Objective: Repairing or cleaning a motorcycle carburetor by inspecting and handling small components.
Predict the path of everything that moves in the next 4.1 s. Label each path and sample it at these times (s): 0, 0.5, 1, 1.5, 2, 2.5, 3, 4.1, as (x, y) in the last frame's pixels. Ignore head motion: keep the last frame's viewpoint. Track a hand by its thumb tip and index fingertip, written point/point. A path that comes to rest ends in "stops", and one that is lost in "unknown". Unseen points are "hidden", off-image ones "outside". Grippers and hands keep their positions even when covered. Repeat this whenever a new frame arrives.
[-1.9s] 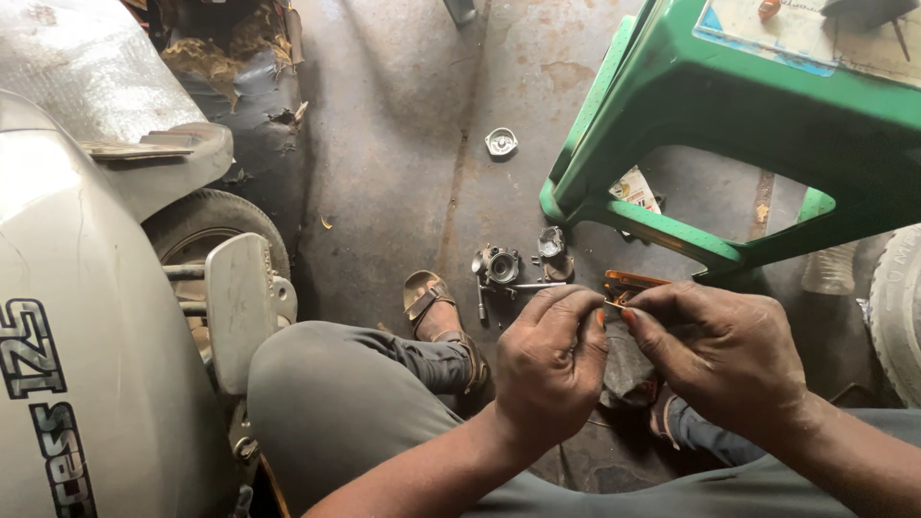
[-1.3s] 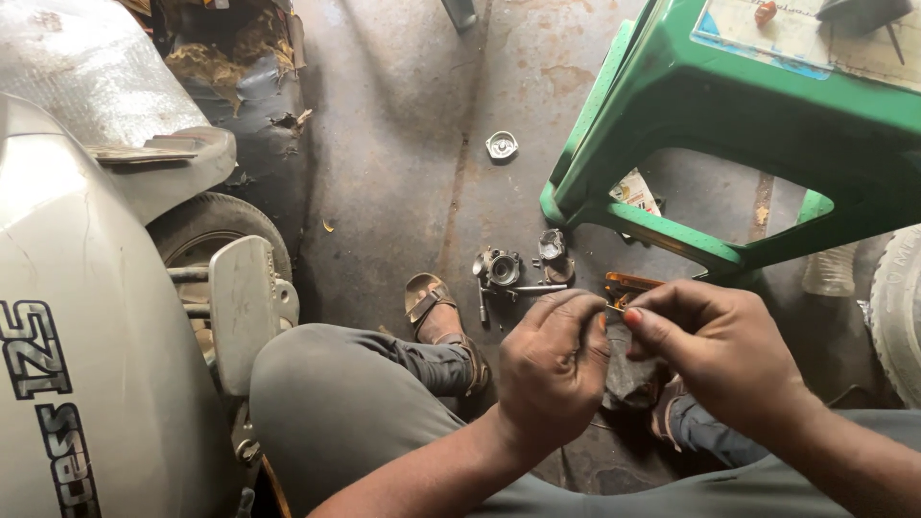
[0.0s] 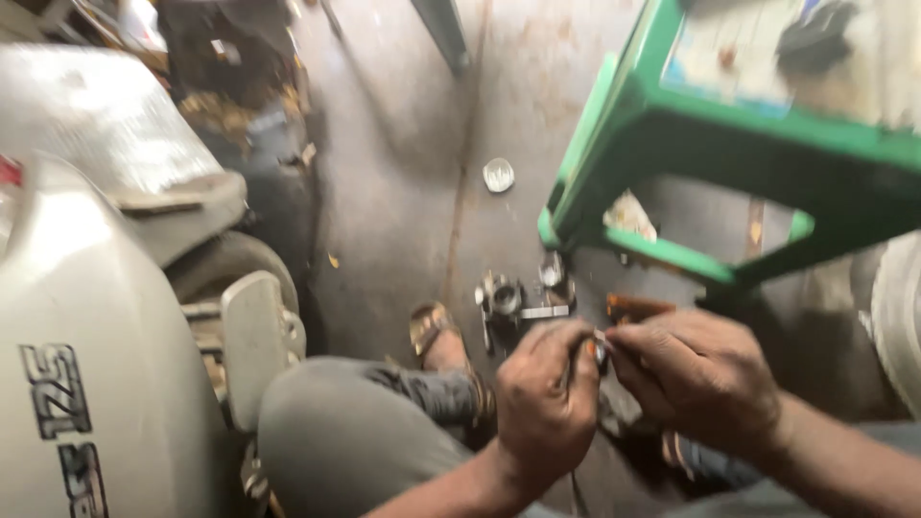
thin brass carburetor needle: (600, 338) (591, 310) (588, 311) (583, 296) (592, 296) (594, 313) (592, 323) (585, 334)
left hand: (590, 346)/(590, 327) (585, 332)/(581, 308) (571, 329)/(570, 309) (566, 316)/(571, 299) (578, 322)/(579, 292) (576, 321)/(585, 315) (577, 325)/(585, 318) (580, 344)/(582, 334)
right hand: (609, 351)/(616, 336) (611, 314)/(601, 311) (605, 315)/(598, 314) (603, 314)/(605, 294) (610, 301)/(599, 307) (608, 328)/(603, 309) (610, 339)/(596, 319) (600, 361)/(603, 333)

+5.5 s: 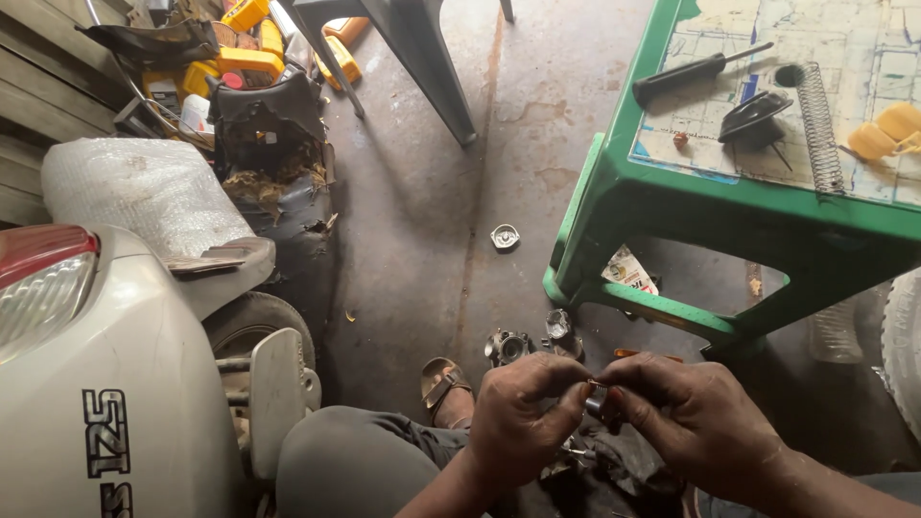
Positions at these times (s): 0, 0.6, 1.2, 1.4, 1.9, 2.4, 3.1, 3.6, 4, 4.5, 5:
thin brass carburetor needle: (599, 383) (610, 374) (613, 364) (606, 361) (601, 387) (604, 395) (604, 411) (603, 395) (600, 392) (607, 400) (606, 381)
left hand: (587, 393)/(589, 383) (594, 382)/(593, 357) (596, 389)/(601, 351) (593, 382)/(596, 349) (584, 387)/(590, 378) (587, 394)/(593, 389) (582, 407)/(601, 412) (584, 395)/(584, 389) (586, 397)/(586, 388) stops
right hand: (611, 402)/(600, 390) (628, 386)/(614, 388) (629, 379)/(622, 371) (623, 372)/(621, 354) (621, 398)/(605, 395) (622, 403)/(608, 399) (621, 415)/(603, 410) (621, 409)/(609, 397) (618, 411)/(614, 393) (624, 405)/(617, 411) (620, 407)/(623, 381)

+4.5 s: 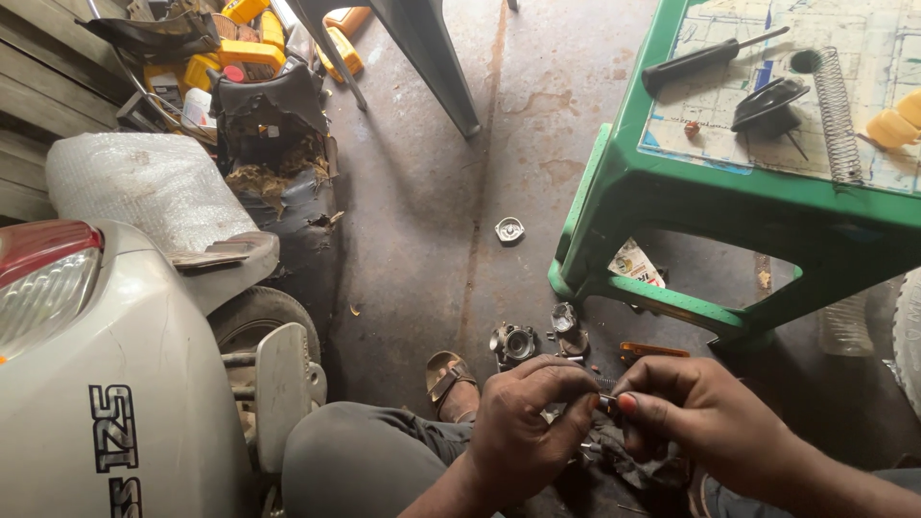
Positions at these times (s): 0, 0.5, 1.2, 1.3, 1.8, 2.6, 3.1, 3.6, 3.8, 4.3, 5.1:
thin brass carburetor needle: (609, 399) (607, 379) (650, 308) (659, 303) (688, 342) (660, 456) (653, 376) (707, 257) (716, 307) (672, 375) (639, 385)
left hand: (592, 397)/(595, 388) (588, 391)/(591, 382) (553, 359)/(561, 355) (540, 342)/(548, 338) (569, 350)/(564, 343) (591, 336)/(587, 338) (577, 329)/(581, 322) (614, 279)/(619, 260) (621, 323)/(635, 308) (603, 364)/(608, 354) (617, 380)/(620, 367)
right hand: (626, 403)/(618, 409) (622, 405)/(625, 380) (670, 333)/(669, 320) (681, 325)/(682, 317) (711, 345)/(707, 331) (679, 470)/(677, 445) (665, 390)/(672, 369) (720, 289)/(717, 277) (739, 314)/(733, 304) (694, 399)/(685, 375) (658, 416)/(660, 383)

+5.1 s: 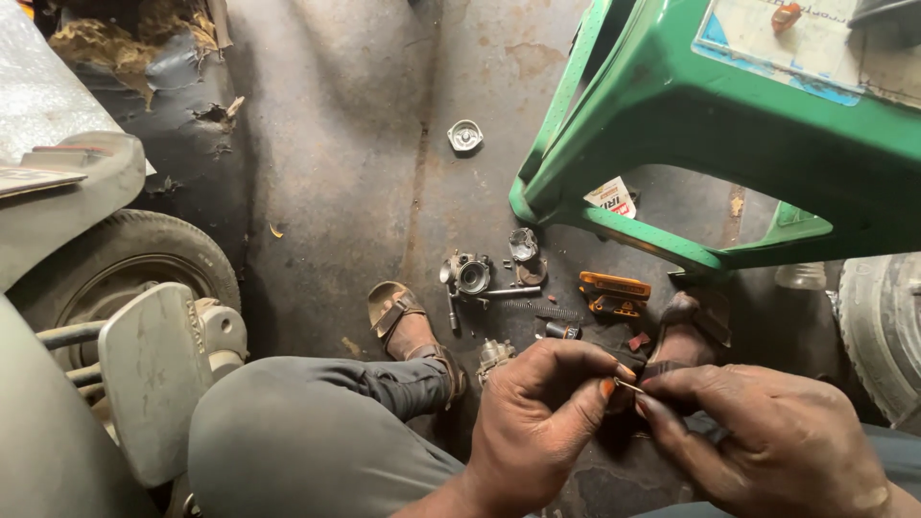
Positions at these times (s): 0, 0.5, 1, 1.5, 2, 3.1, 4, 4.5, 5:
thin brass carburetor needle: (630, 387) (628, 370) (623, 368) (614, 377) (610, 381) (624, 378) (622, 410) (620, 411) (625, 426)
left hand: (609, 388)/(612, 368) (599, 391)/(603, 350) (592, 380)/(591, 347) (597, 381)/(592, 352) (589, 381)/(590, 353) (590, 414)/(581, 335) (611, 415)/(601, 398) (596, 415)/(597, 400) (607, 436)/(605, 414)
right hand: (647, 420)/(653, 380) (640, 400)/(651, 376) (638, 395)/(645, 371) (627, 407)/(636, 377) (626, 412)/(639, 383) (645, 395)/(635, 384) (645, 424)/(633, 418) (636, 438)/(640, 408) (643, 443)/(641, 426)

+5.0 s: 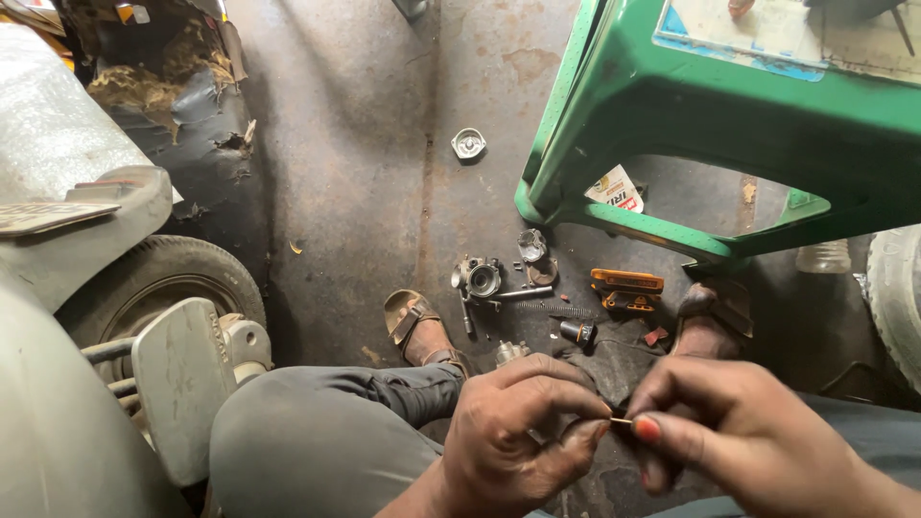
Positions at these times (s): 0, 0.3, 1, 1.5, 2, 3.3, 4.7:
thin brass carburetor needle: (622, 420) (611, 399) (605, 381) (605, 397) (610, 377) (611, 378) (609, 370)
left hand: (599, 429)/(596, 407) (592, 411)/(589, 395) (587, 393)/(586, 380) (587, 406)/(589, 388) (580, 391)/(582, 376) (588, 390)/(590, 372) (583, 373)/(585, 362)
right hand: (645, 437)/(643, 420) (631, 416)/(632, 395) (620, 411)/(626, 384) (618, 426)/(622, 395) (641, 415)/(636, 370) (635, 398)/(638, 370) (637, 392)/(635, 363)

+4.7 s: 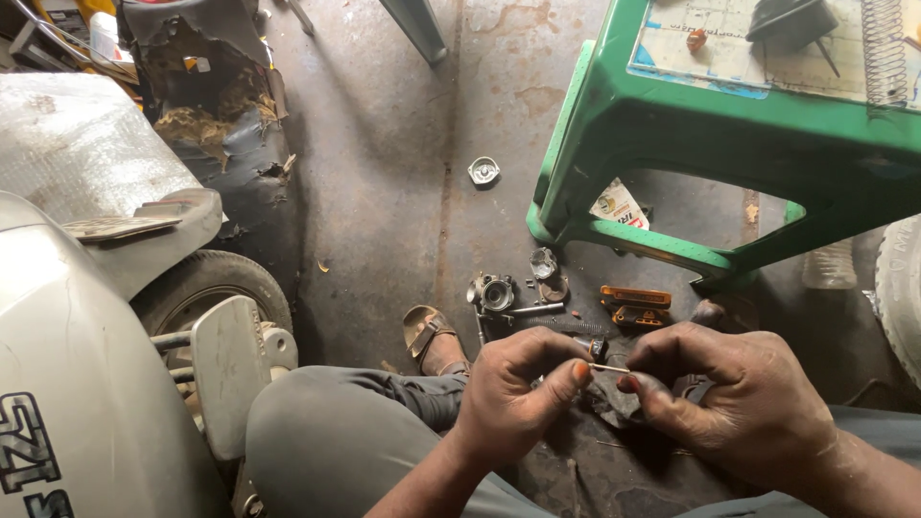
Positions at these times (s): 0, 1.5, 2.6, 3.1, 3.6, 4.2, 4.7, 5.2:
thin brass carburetor needle: (610, 368) (610, 382) (601, 389) (591, 390) (595, 391) (614, 388) (615, 394) (611, 386)
left hand: (584, 369)/(587, 360) (595, 386)/(602, 378) (580, 396)/(578, 388) (594, 401)/(596, 393) (599, 401)/(606, 393) (604, 406)/(604, 381) (602, 402)/(609, 382) (596, 395)/(610, 374)
right hand: (638, 390)/(636, 364) (630, 404)/(617, 377) (639, 410)/(629, 380) (634, 416)/(623, 386) (636, 412)/(626, 385) (643, 420)/(633, 387) (638, 424)/(632, 395) (647, 414)/(640, 389)

